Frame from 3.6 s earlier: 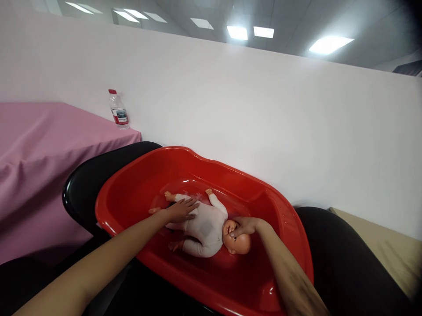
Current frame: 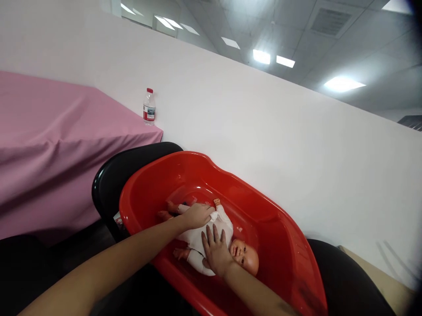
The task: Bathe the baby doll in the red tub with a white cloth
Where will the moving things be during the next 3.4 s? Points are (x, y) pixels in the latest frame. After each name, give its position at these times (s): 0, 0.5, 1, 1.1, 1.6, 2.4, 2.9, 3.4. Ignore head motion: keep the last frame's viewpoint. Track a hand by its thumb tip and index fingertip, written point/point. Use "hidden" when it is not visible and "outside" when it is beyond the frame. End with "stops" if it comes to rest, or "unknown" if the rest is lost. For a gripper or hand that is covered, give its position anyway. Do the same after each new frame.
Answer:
baby doll in white outfit: (211, 237) (211, 237) (210, 236) (211, 237) (211, 237) (227, 227) (231, 223) (236, 221)
small white washcloth: (213, 214) (218, 223) (224, 248) (226, 250) (227, 246) (219, 265) (215, 245) (233, 255)
left hand: (208, 215)/(211, 214) (212, 222)/(215, 222) (215, 259)/(218, 254) (211, 266)/(215, 256) (207, 271)/(219, 266) (215, 224)/(222, 222) (219, 217)/(224, 213) (230, 211)/(232, 210)
right hand: (203, 265)/(201, 234) (198, 272)/(197, 243) unknown

